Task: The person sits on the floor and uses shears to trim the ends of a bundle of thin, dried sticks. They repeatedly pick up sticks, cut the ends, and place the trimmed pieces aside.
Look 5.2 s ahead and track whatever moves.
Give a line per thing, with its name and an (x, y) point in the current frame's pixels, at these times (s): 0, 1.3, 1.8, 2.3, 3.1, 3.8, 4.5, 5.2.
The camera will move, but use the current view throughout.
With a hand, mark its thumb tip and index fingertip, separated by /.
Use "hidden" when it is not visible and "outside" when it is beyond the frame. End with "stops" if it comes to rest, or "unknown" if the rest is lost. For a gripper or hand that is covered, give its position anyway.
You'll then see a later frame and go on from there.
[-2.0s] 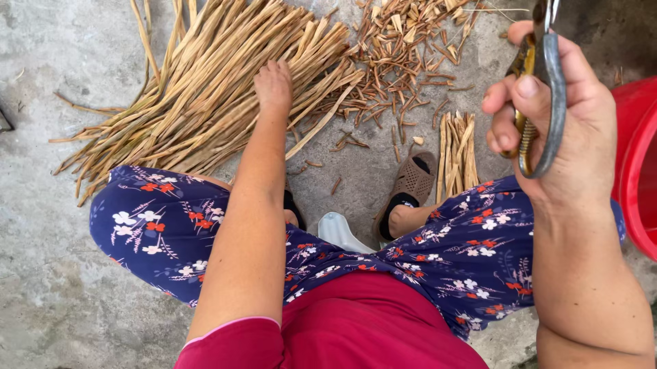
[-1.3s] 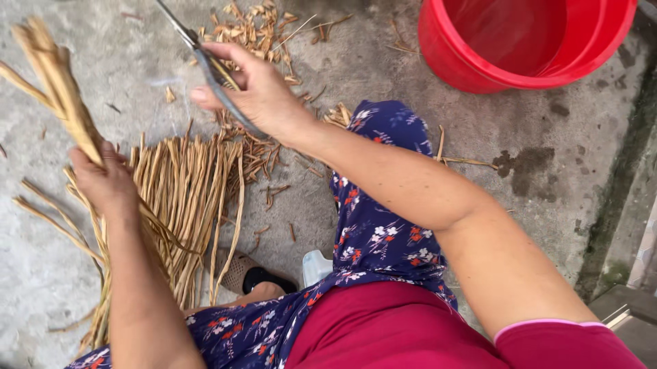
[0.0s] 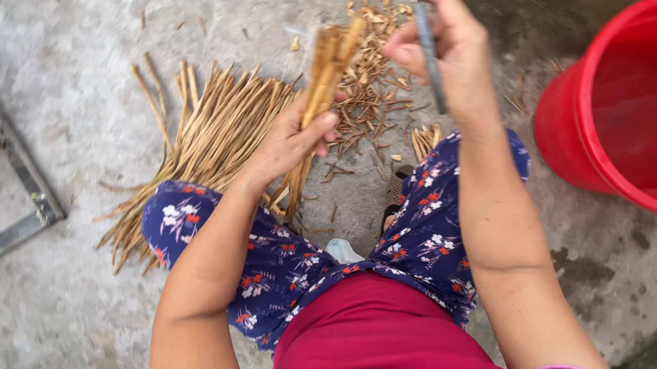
metal shears: (427, 43) (385, 45) (370, 50) (370, 54) (318, 80) (322, 80) (321, 89) (352, 64)
bundle of dried sticks: (316, 111) (298, 118) (311, 108) (295, 109) (278, 102) (280, 99) (273, 100) (305, 113)
left hand: (333, 116)/(341, 96) (323, 93)/(327, 90) (341, 99)/(339, 89) (307, 82)/(316, 75) (286, 69)/(293, 67) (291, 70)/(298, 63) (279, 69)/(289, 64) (315, 89)/(331, 85)
right hand: (389, 48)/outside (354, 70)/(366, 26) (341, 81)/(357, 25) (341, 76)/(352, 33) (307, 123)/(315, 65) (305, 117)/(312, 74) (304, 125)/(315, 90) (322, 94)/(334, 66)

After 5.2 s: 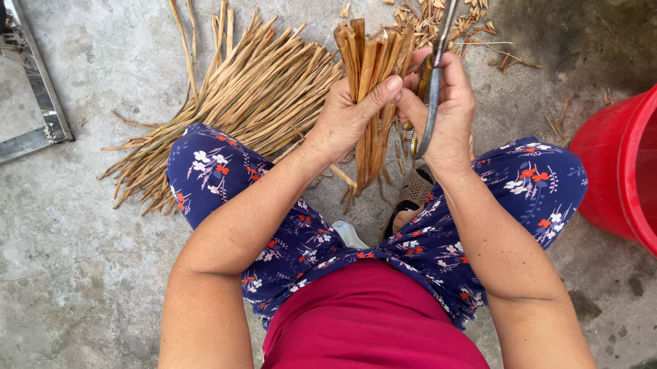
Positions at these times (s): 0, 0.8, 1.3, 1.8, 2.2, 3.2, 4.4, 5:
metal shears: (436, 64) (474, 64) (399, 77) (396, 75) (397, 77) (398, 77) (452, 66) (446, 68)
bundle of dried sticks: (370, 103) (370, 112) (352, 90) (353, 89) (352, 87) (350, 90) (378, 116) (357, 99)
left hand: (393, 81)/(407, 80) (399, 96)/(407, 85) (368, 65)/(374, 56) (373, 63)/(380, 55) (371, 61)/(379, 55) (370, 68)/(379, 58) (402, 96)/(411, 83) (387, 79)/(386, 69)
right hand: (392, 87)/(415, 60) (425, 73)/(447, 45) (367, 114)/(399, 63) (364, 109)/(386, 70) (367, 107)/(384, 81) (367, 108)/(387, 79) (410, 71)/(438, 45) (411, 84)/(433, 48)

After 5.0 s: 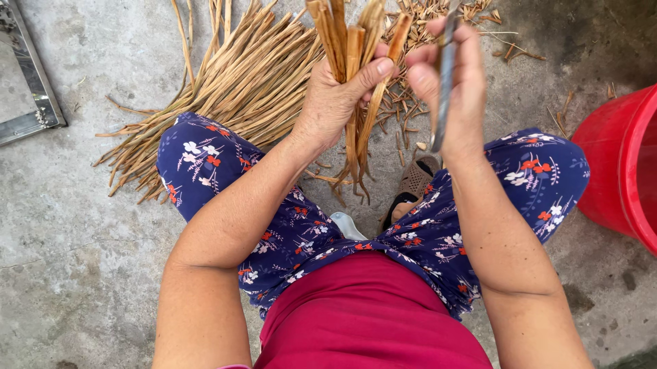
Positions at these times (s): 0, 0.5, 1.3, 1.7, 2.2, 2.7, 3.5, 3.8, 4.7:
metal shears: (447, 56) (397, 66) (442, 70) (442, 57) (457, 50) (411, 68) (401, 68) (449, 58) (469, 49)
bundle of dried sticks: (354, 87) (347, 79) (360, 87) (372, 91) (367, 96) (346, 80) (354, 79) (357, 86) (367, 95)
left hand: (385, 66)/(385, 56) (370, 50)/(374, 40) (385, 62)/(392, 45) (407, 95)/(401, 34) (400, 87)/(403, 76) (367, 52)/(377, 41) (370, 51)/(383, 44) (371, 56)/(384, 51) (377, 63)/(397, 70)
right hand: (410, 72)/(434, 34) (362, 107)/(399, 55) (397, 86)/(424, 55) (393, 74)/(421, 48) (408, 73)/(447, 30) (372, 105)/(404, 55) (370, 100)/(385, 71) (402, 72)/(426, 51) (419, 69)/(434, 33)

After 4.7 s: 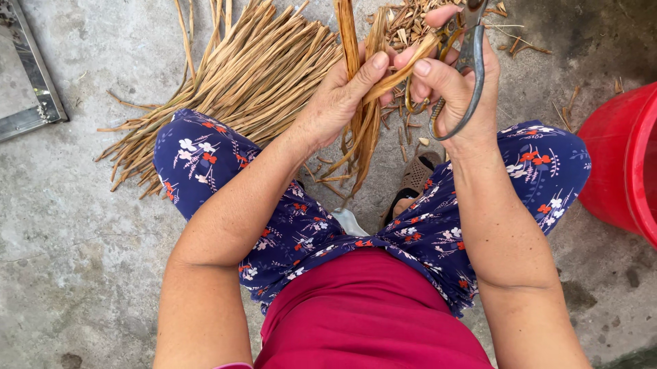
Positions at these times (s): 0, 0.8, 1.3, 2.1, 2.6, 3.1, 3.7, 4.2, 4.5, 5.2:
metal shears: (470, 43) (478, 39) (394, 57) (416, 51) (388, 57) (387, 59) (429, 46) (475, 37) (455, 38) (395, 58)
bundle of dried sticks: (366, 90) (366, 90) (350, 73) (348, 74) (346, 70) (346, 65) (362, 86) (355, 87) (357, 87) (348, 76)
left hand: (376, 58)/(397, 65) (390, 72)/(399, 60) (362, 40)/(372, 30) (356, 36)/(375, 24) (355, 36)/(366, 27) (356, 29)/(367, 25) (393, 72)/(381, 45) (379, 46)/(382, 49) (391, 62)/(389, 46) (362, 37)/(364, 21)
right hand: (420, 64)/(435, 26) (429, 49)/(459, 12) (359, 98)/(390, 42) (379, 80)/(401, 42) (356, 99)/(390, 46) (355, 93)/(377, 50) (375, 71)/(412, 34) (423, 56)/(433, 16) (404, 53)/(428, 13) (360, 100)/(383, 39)

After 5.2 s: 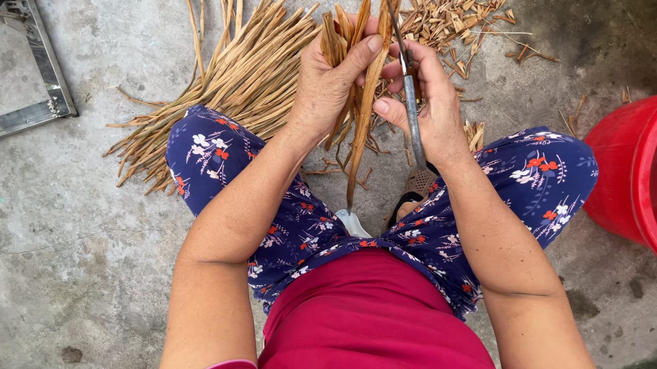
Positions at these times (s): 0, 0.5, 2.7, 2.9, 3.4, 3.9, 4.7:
metal shears: (406, 66) (399, 64) hidden (517, 145) (500, 139) (551, 149) (618, 108)
bundle of dried sticks: (358, 82) (361, 82) hidden (495, 203) (483, 191) hidden hidden
left hand: (374, 44)/(376, 28) (374, 42)/(379, 30) (372, 100)/(376, 74) (364, 102)/(367, 76) (335, 98)/(329, 79) (335, 140)/(323, 92) (321, 72)/(318, 61)

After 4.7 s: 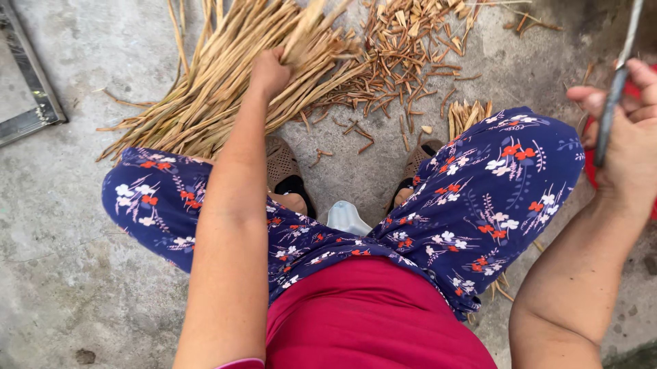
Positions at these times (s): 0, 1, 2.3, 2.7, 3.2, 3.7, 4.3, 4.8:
metal shears: (619, 77) outside outside outside outside outside (379, 34) (391, 40)
bundle of dried sticks: (285, 59) (379, 91) (345, 60) (337, 73) (329, 60) (292, 31) (303, 39) (303, 41)
left hand: (302, 59)/(299, 47) (405, 126)/(400, 94) (372, 41)/(371, 34) (369, 63)/(367, 52) (350, 36)/(347, 30) (323, 20)/(316, 11) (322, 4)/outside (325, 9)/outside
right hand: (592, 93)/(621, 63) (378, 33)/outside (419, 9)/outside (382, 30)/outside (386, 17)/outside (387, 19)/outside (356, 95)/(384, 18) (358, 94)/(383, 22)

